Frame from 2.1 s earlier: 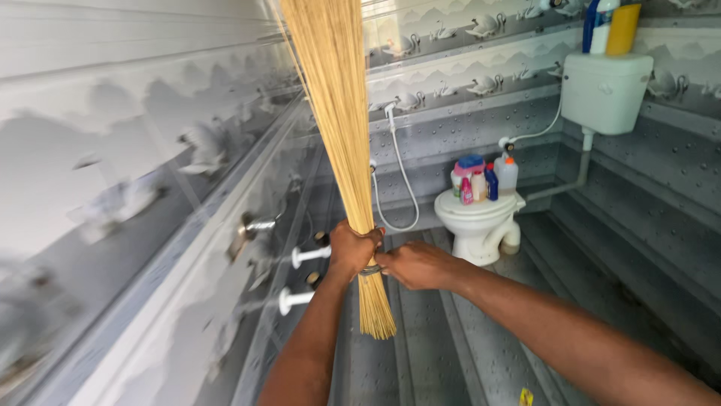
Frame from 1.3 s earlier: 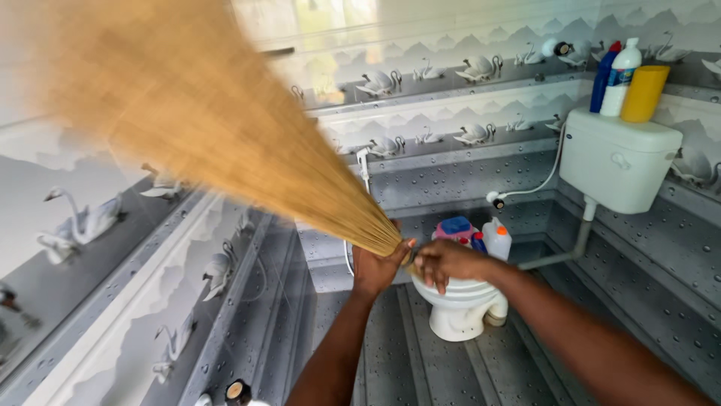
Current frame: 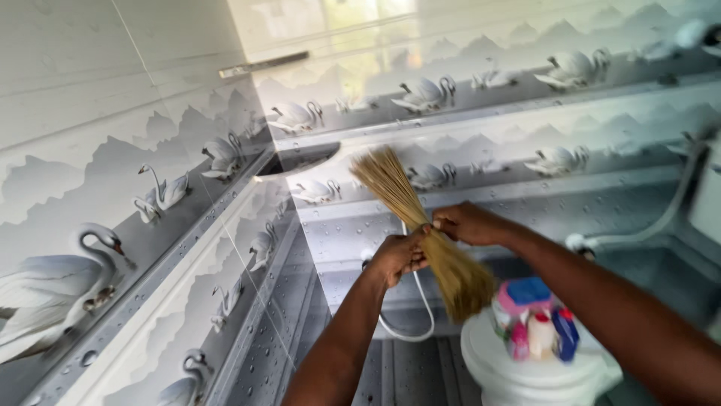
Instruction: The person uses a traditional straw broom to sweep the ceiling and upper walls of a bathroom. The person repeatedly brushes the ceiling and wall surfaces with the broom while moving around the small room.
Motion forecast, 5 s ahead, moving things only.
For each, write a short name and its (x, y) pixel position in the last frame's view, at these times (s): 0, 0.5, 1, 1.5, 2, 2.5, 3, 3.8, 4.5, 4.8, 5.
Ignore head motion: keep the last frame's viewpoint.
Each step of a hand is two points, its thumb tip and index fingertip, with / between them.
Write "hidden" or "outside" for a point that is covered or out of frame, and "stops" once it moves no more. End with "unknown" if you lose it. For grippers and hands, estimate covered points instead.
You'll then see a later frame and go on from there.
straw broom: (439, 254) (341, 162) (386, 249) (261, 352) outside (127, 405) hidden hidden hidden hidden hidden
left hand: (428, 230)/(431, 247) (420, 198)/(399, 200) (366, 227)/(387, 241) (255, 348)/(300, 348) outside outside unknown
right hand: (439, 225)/(441, 230) (416, 202)/(419, 215) (376, 193)/(370, 199) (278, 331)/(261, 322) outside outside unknown

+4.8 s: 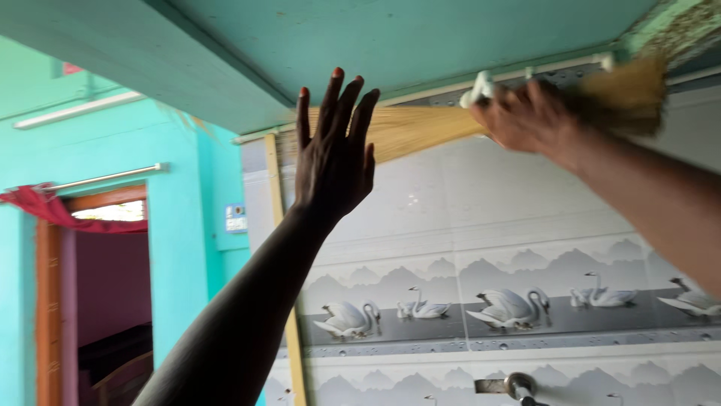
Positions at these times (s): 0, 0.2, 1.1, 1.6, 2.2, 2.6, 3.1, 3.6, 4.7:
straw broom: (445, 124) (420, 35) (578, 89) (702, 68) outside outside outside (608, 180) (612, 178)
left hand: (367, 146)/(372, 89) (378, 143)/(379, 85) (486, 143)/(509, 82) (571, 145)/(635, 83) (708, 135)/outside (707, 176)/outside (600, 191)/(646, 156) (544, 212)/(568, 186) (495, 189)/(515, 162)
right hand: (491, 111)/(487, 89) (484, 44)/(493, 20) (639, 87)/(628, 60) outside outside outside outside (631, 219)/(645, 198) (642, 207)/(657, 178)

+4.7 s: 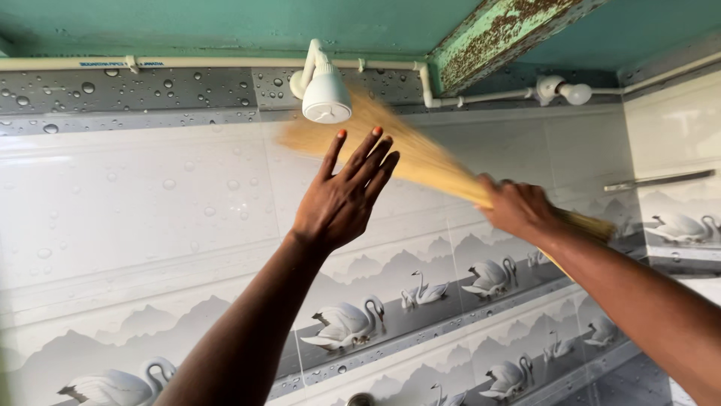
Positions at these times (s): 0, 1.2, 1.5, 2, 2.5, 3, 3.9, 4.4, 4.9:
straw broom: (451, 180) outside outside outside outside outside (524, 32) outside hidden
left hand: (369, 190)/(393, 155) (492, 70)/(488, 6) (492, 57)/outside (466, 53)/outside (450, 33)/outside (430, 28)/outside (431, 38)/outside outside outside
right hand: (478, 207)/(483, 180) outside outside outside outside outside (552, 3)/(532, 3) outside unknown

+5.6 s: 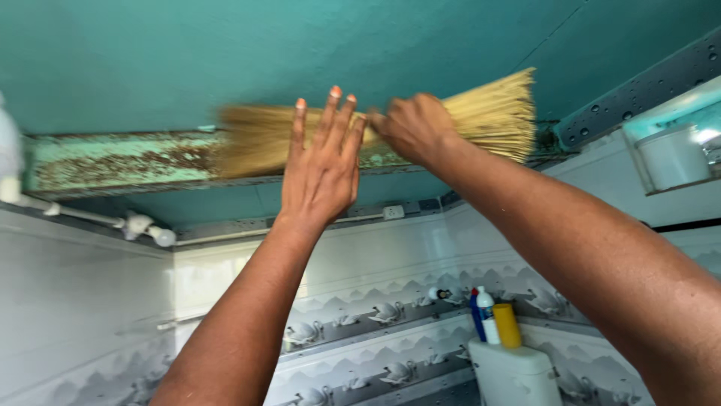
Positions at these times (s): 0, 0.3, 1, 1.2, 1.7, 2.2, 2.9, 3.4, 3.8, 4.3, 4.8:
straw broom: (370, 130) (491, 146) (491, 98) (443, 93) (609, 131) (532, 124) (398, 226) (338, 275) (288, 233) (251, 201) (229, 167)
left hand: (355, 153)/(362, 113) (401, 172)/(414, 135) (453, 158)/(469, 106) (468, 149)/(486, 96) (515, 177)/(528, 139) (473, 191)/(468, 154) (348, 248)/(348, 205) (292, 275)/(307, 238) (223, 268)/(246, 236) (190, 258)/(221, 233) (199, 235)/(223, 213)
right hand: (392, 125)/(389, 116) (535, 165)/(528, 138) (524, 91)/(515, 73) (506, 108)/(495, 65) (653, 133)/(654, 125) (500, 150)/(506, 141) (432, 243)/(429, 222) (364, 262)/(349, 252) (327, 225)/(305, 213) (289, 196)/(268, 183) (266, 179)/(263, 167)

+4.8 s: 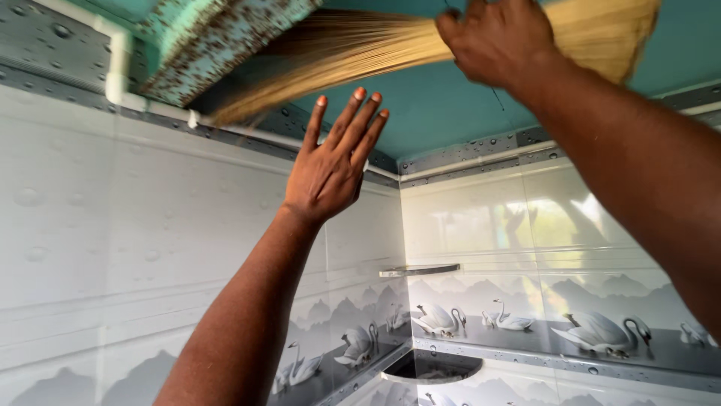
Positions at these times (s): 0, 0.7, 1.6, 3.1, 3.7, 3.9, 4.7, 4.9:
straw broom: (417, 43) (445, 59) (488, 59) (609, 124) (540, 139) (459, 146) outside outside
left hand: (354, 149)/(384, 108) (359, 168)/(378, 121) (398, 156)/(404, 112) (457, 167)/(469, 129) (455, 174)/(466, 136) (445, 169)/(448, 131) (606, 165)/(621, 120) (660, 159)/(681, 112)
right hand: (481, 49)/(477, 27) (494, 74)/(495, 60) (549, 74)/(547, 57) (594, 141)/(598, 128) (527, 161)/(527, 149) (479, 148)/(481, 139) outside outside

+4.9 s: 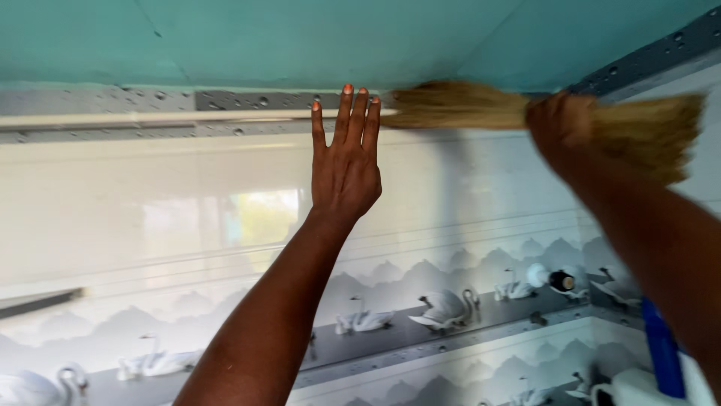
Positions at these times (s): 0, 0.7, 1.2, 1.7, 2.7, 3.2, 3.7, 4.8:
straw broom: (516, 111) (369, 72) (561, 93) (495, 79) (589, 86) (669, 75) (660, 76) outside
left hand: (355, 152)/(371, 99) (388, 131)/(404, 71) (411, 147)/(433, 93) (417, 144)/(438, 92) (496, 130)/(525, 80) (523, 143)/(549, 96) (531, 156)/(553, 111) (421, 26)/outside
right hand: (541, 101)/(548, 84) (433, 78)/(429, 52) (580, 104)/(590, 91) (508, 86)/(513, 74) (623, 92)/(624, 85) (683, 97)/(687, 80) (690, 100)/(693, 91) outside

